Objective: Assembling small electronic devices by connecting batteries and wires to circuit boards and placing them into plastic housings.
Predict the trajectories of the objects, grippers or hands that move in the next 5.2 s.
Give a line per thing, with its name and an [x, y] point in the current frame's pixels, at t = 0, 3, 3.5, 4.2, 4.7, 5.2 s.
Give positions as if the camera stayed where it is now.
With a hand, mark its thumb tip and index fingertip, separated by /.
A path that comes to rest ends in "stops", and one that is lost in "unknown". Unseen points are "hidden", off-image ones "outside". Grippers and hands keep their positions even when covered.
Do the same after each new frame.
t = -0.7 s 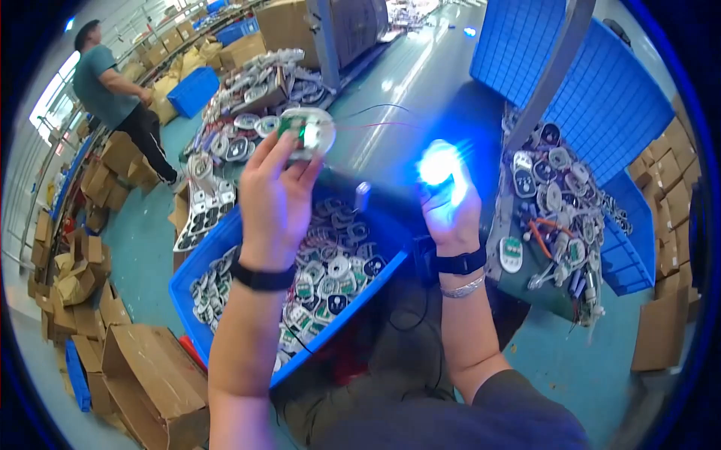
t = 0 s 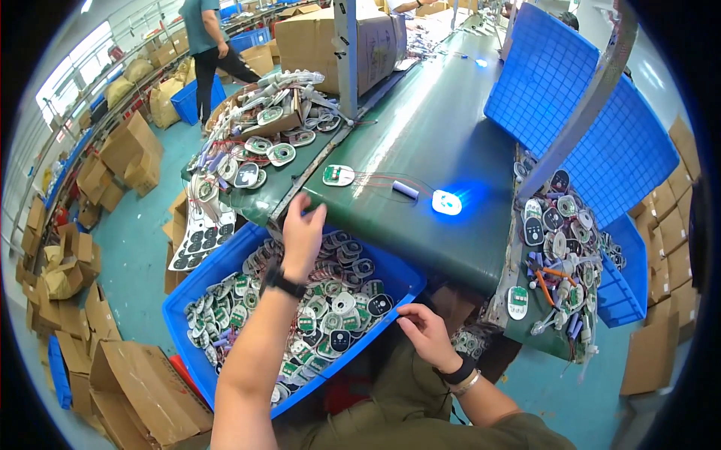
left hand: [320, 210]/[306, 198] [236, 328]/[234, 326] [215, 322]/[219, 323] [203, 365]/[208, 366] [228, 357]/[221, 350] [291, 355]/[291, 350]
right hand: [400, 323]/[398, 311] [344, 373]/[336, 363] [335, 367]/[330, 356] [326, 399]/[322, 391] [328, 366]/[325, 356] [336, 370]/[332, 360]

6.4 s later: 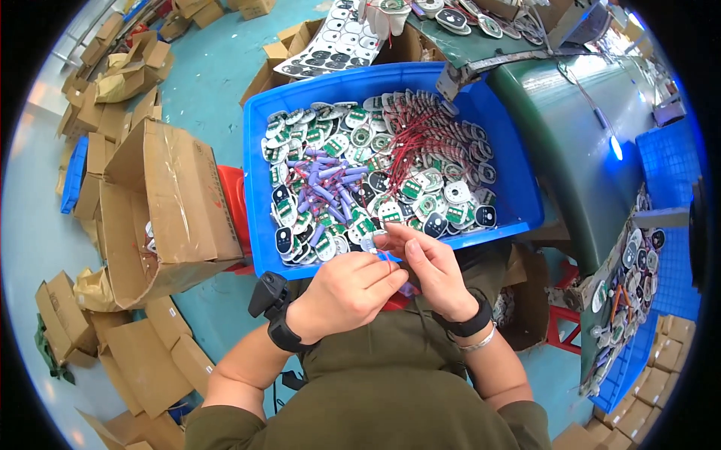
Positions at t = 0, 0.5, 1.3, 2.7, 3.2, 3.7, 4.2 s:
purple battery with wires: [407, 289] [433, 274] [465, 255] hidden hidden hidden hidden
white oval housing with green circuit board: hidden hidden hidden [375, 245] [375, 240] [418, 269] [412, 301]
left hand: [387, 285]/[399, 273] [403, 315]/[404, 311] [411, 204]/[398, 191] [365, 247]/[370, 227] [361, 246]/[359, 215] [406, 280]/[406, 242] [402, 294]/[409, 284]
right hand: [407, 244]/[391, 227] [408, 292]/[405, 288] [471, 247]/[468, 246] [398, 245]/[399, 238] [401, 254]/[400, 247] [431, 287]/[437, 282] [424, 299]/[427, 290]

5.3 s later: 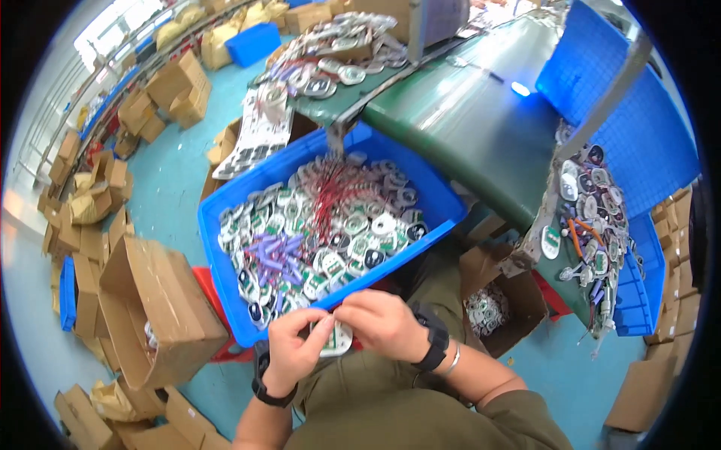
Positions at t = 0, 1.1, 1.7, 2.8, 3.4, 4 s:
purple battery with wires: hidden hidden hidden [306, 268] [291, 272] [333, 311]
white oval housing with green circuit board: [335, 339] [337, 310] [340, 303] [282, 268] [271, 271] [338, 287]
left hand: [327, 320]/[327, 321] [334, 326]/[320, 294] [336, 319]/[325, 288] [273, 274]/[263, 256] [262, 275]/[257, 260] [322, 285]/[337, 277]
right hand: [349, 321]/[343, 315] [356, 320]/[351, 314] [353, 322]/[347, 314] [370, 254]/[368, 253] [361, 248]/[363, 246] [358, 285]/[351, 278]

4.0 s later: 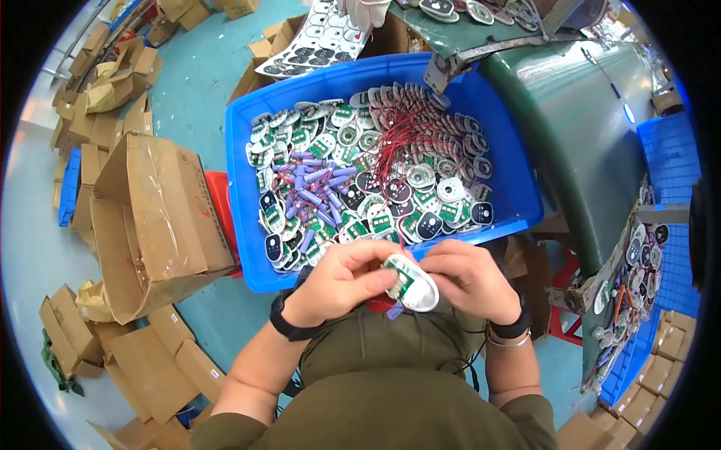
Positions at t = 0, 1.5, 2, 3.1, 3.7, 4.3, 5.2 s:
purple battery with wires: [395, 310] [390, 334] [387, 331] [398, 331] hidden hidden [384, 337]
white oval housing with green circuit board: [410, 282] [373, 300] [374, 309] [384, 321] [390, 317] [391, 318] [309, 296]
left hand: [392, 276]/[409, 265] [355, 314]/[353, 281] [360, 329]/[357, 302] [372, 345]/[370, 320] [375, 338]/[369, 313] [379, 338]/[380, 317] [260, 330]/[245, 265]
right hand: [426, 276]/[421, 265] [409, 313]/[404, 309] [409, 324]/[404, 322] [413, 334]/[409, 339] [412, 329]/[410, 331] [413, 325]/[411, 327] [384, 294]/[382, 267]

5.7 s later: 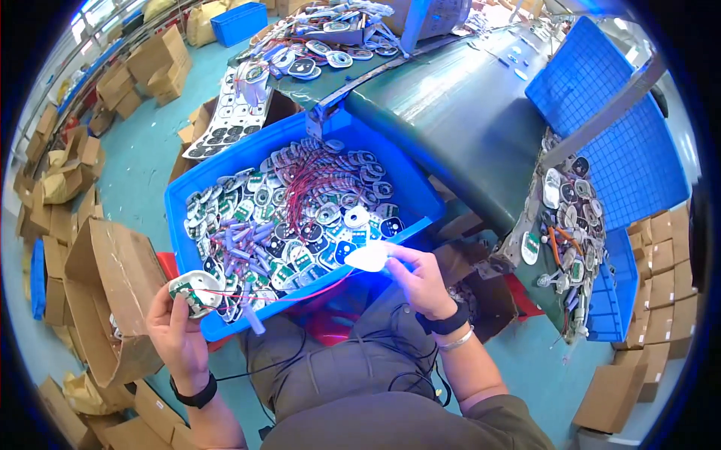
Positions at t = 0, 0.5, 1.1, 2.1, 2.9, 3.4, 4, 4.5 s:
purple battery with wires: [252, 319] [242, 311] hidden [431, 127] [435, 98] stops
white oval housing with green circuit board: [196, 294] [200, 295] [208, 289] [404, 72] [381, 80] stops
blue LED disc with wires: [368, 258] [368, 246] [374, 241] [501, 136] [471, 111] stops
white oval housing with green circuit board: hidden hidden hidden hidden hidden hidden [235, 193] [245, 207]
white LED disc with red wire and plug: hidden hidden hidden hidden hidden hidden [316, 186] [331, 200]
left hand: [178, 297]/[178, 277] [182, 300]/[181, 279] [191, 292]/[192, 272] [390, 62]/[396, 62] [268, 222]/[264, 217] [314, 202]/[308, 208] [306, 262]/[310, 264] [246, 209]/[239, 206]
right hand: [380, 269]/[373, 254] [380, 265]/[384, 231] [385, 259]/[395, 229] [494, 152]/[503, 145] [374, 236]/[373, 231] [362, 241]/[362, 235] [318, 262]/[306, 250] [363, 210]/[358, 207]

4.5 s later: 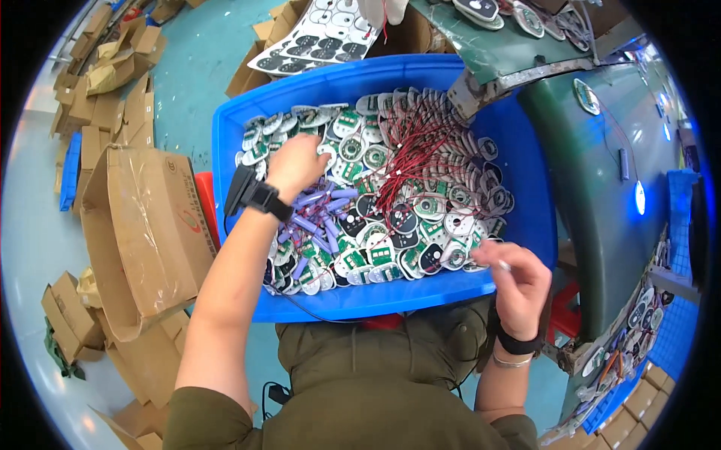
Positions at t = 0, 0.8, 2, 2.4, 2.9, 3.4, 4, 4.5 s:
white oval housing with green circuit board: [326, 154] [383, 283] [365, 359] [365, 341] [400, 324] [417, 290] [418, 252] [417, 258]
white LED disc with red wire and plug: [458, 223] [463, 242] [458, 310] [457, 270] [460, 285] [466, 259] [474, 237] [513, 237]
left hand: [326, 154]/[316, 146] [392, 302]/[389, 243] [356, 349]/[354, 299] [359, 333]/[356, 284] [390, 313]/[376, 276] [415, 282]/[422, 264] [413, 245]/[418, 236] [411, 249]/[413, 238]
right hand: [492, 261]/[490, 257] [418, 283]/[420, 276] [544, 330]/[545, 324] [511, 292]/[508, 287] [437, 325]/[442, 322] [484, 277]/[484, 273] [538, 230]/[535, 225] [585, 256]/[583, 245]

